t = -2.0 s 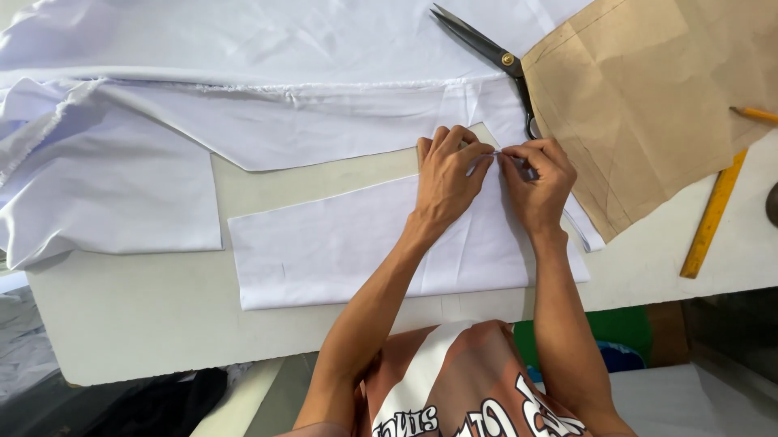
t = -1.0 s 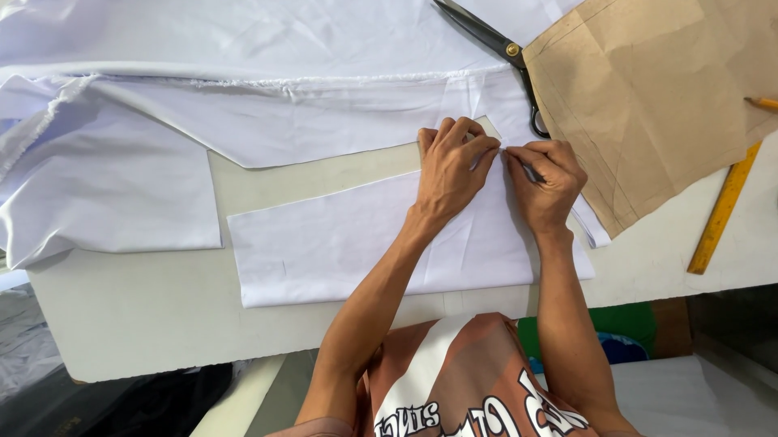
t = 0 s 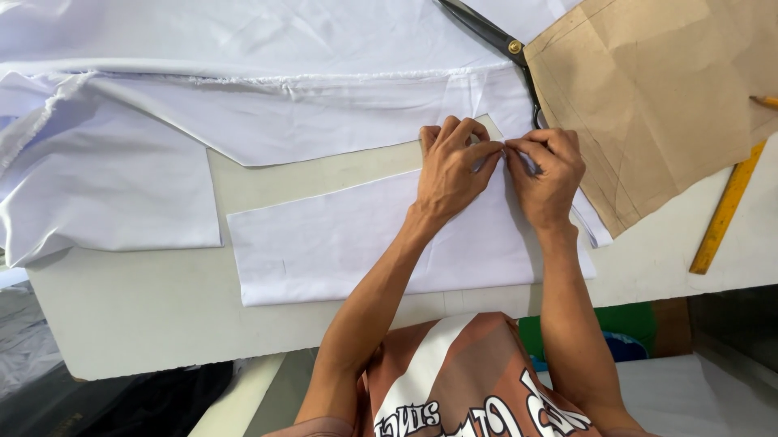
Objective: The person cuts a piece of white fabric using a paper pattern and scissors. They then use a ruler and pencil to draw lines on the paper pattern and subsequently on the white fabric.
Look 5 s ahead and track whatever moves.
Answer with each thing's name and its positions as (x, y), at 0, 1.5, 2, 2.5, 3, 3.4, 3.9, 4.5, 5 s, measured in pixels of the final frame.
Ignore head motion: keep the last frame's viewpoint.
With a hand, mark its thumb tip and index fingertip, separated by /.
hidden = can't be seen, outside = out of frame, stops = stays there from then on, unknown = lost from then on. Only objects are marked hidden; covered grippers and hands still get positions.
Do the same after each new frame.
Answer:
cut white fabric piece: (391, 238) (438, 260) (420, 427) (478, 165) (491, 152) (450, 182) (444, 219) (438, 217) (438, 229)
left hand: (500, 153)/(500, 149) (323, 292)/(325, 291) (264, 417)/(256, 424) (275, 151)/(276, 153) (273, 131)/(248, 114) (373, 286)/(359, 272) (367, 313)/(355, 298) (399, 282)/(386, 265) (397, 282)/(387, 267)
right hand: (506, 142)/(508, 141) (698, 299)/(664, 287) unknown

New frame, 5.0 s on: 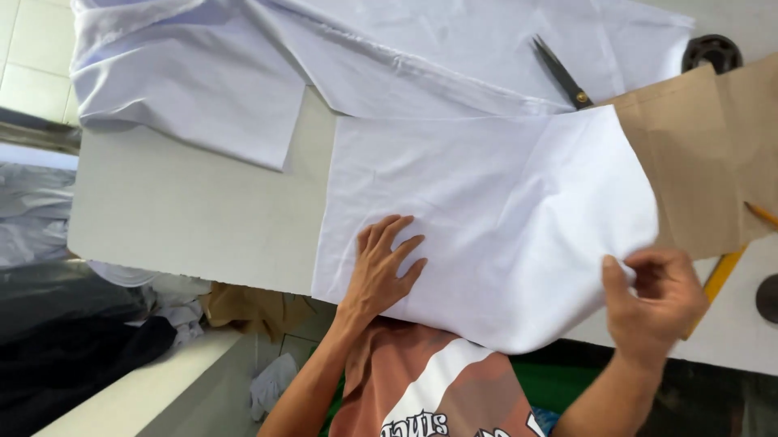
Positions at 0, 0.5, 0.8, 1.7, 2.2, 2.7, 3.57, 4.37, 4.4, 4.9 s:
cut white fabric piece: (480, 218) (438, 211) (453, 219) (468, 222) (484, 241) (464, 232) (471, 239) (458, 229) stops
yellow ruler: (720, 279) (720, 279) (720, 279) (720, 279) (720, 279) (720, 279) hidden (387, 198) (387, 199) (393, 202)
yellow pencil: (763, 215) (763, 215) (763, 215) (763, 215) (762, 226) outside hidden (477, 213) (478, 214) (517, 192)
left hand: (424, 258)/(422, 240) (407, 247)/(401, 233) (418, 258)/(415, 244) (454, 263)/(453, 254) (543, 307)/(548, 301) (492, 297)/(493, 289) (384, 263)/(382, 256) (398, 205)/(370, 197) stops
right hand: (603, 257)/(628, 264) (467, 210)/(473, 188) (480, 239)/(490, 212) outside outside outside unknown

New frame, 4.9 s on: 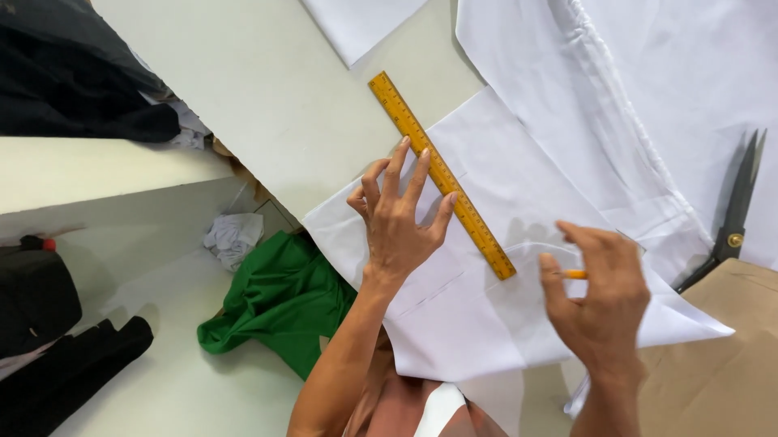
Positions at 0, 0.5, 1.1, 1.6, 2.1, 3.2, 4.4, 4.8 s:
yellow pencil: (576, 274) (713, 181) (637, 170) (658, 173) (663, 171) (640, 181) (592, 191) (579, 191)
right hand: (552, 254)/(560, 224) (699, 187)/(636, 170) (627, 167)/(612, 164) (625, 168)/(617, 167) (619, 166)/(610, 158) (626, 185)/(633, 166) (559, 180)/(580, 179) (560, 177)/(567, 175)

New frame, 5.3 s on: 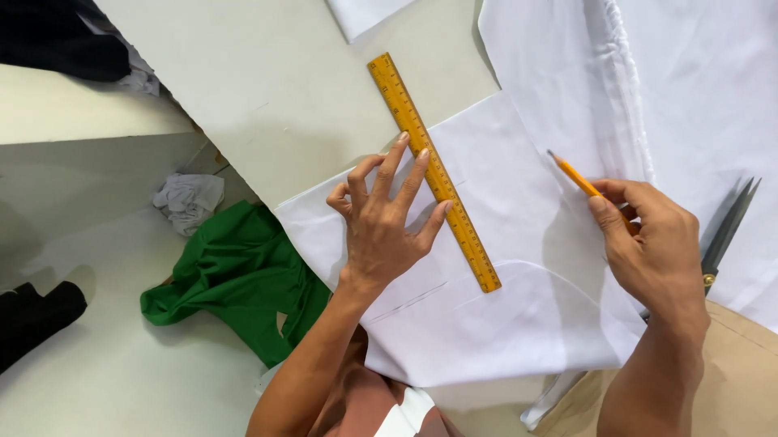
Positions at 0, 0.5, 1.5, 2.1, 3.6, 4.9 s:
yellow pencil: (586, 186) (622, 198) hidden (621, 244) (612, 228) (593, 161)
right hand: (599, 201)/(592, 190) (616, 205)/(587, 188) unknown

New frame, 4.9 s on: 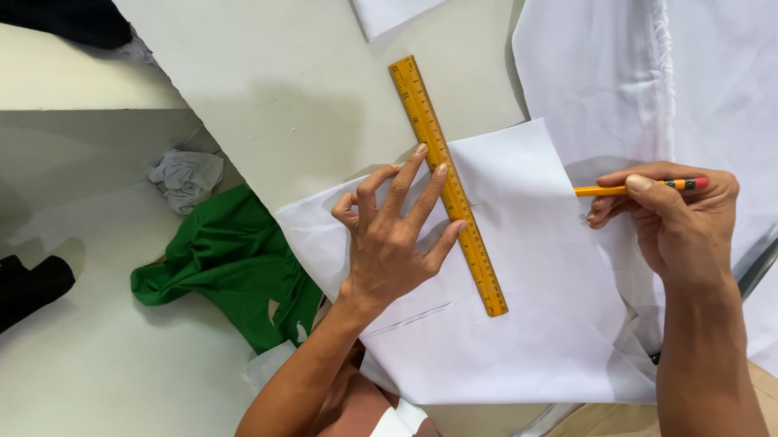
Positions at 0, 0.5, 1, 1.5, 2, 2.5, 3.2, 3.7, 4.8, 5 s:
yellow ruler: (449, 186) (448, 183) (448, 183) (447, 185) (447, 182) (447, 183) (446, 182) (447, 183) (448, 182) (474, 180)
yellow pencil: (626, 189) (630, 204) (622, 197) (611, 182) (622, 199) (623, 200) (616, 185) (645, 223) (536, 337) (554, 353)
left hand: (465, 215)/(444, 172) (466, 215)/(444, 169) (465, 215)/(444, 171) (464, 216)/(443, 172) (465, 216)/(444, 172) (465, 217)/(444, 173) (466, 217)/(444, 173) (467, 216)/(444, 172) (429, 211)/(416, 175) (399, 191)/(400, 171)
right hand: (628, 178)/(606, 184) (628, 191)/(609, 197) (621, 184)/(605, 188) (608, 168)/(588, 169) (622, 187)/(605, 187) (624, 191)/(607, 188) (616, 174)/(597, 175) (639, 211)/(613, 211) (483, 302)/(503, 310) (511, 325)/(522, 332)

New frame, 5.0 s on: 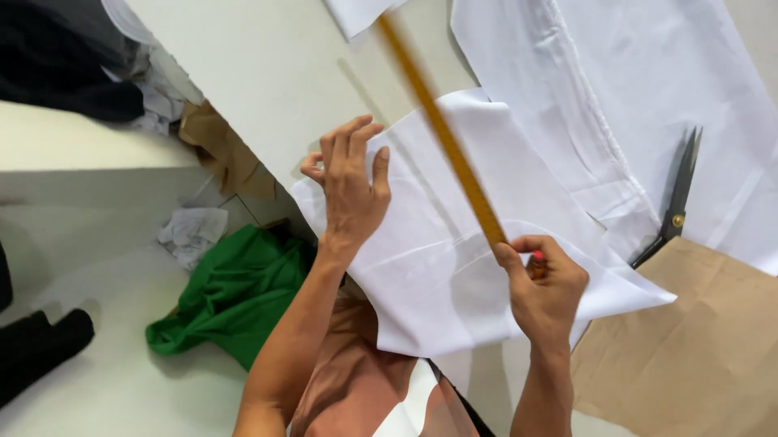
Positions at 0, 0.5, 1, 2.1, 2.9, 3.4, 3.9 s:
yellow ruler: (444, 134) (531, 204) (447, 185) (448, 182) (447, 177) (446, 173) (450, 161)
yellow pencil: (539, 262) (511, 329) (376, 255) (389, 280) (386, 271) (453, 252) (455, 241)
large white fabric sheet: (583, 79) (553, 64) (567, 55) (559, 75) (581, 106) (582, 96) (580, 108)
left hand: (386, 147)/(384, 129) (447, 52)/(486, 54) (529, 54)/(532, 26) (529, 46)/(529, 27) (553, 42)/(540, 40) (555, 39)/(538, 44) (554, 40)/(543, 38)
right hand: (499, 249)/(509, 252) (481, 279)/(489, 279) (359, 235)/(410, 223) (369, 214)/(414, 208) (379, 224)/(408, 201) (417, 200)/(454, 170) (416, 187)/(455, 166)

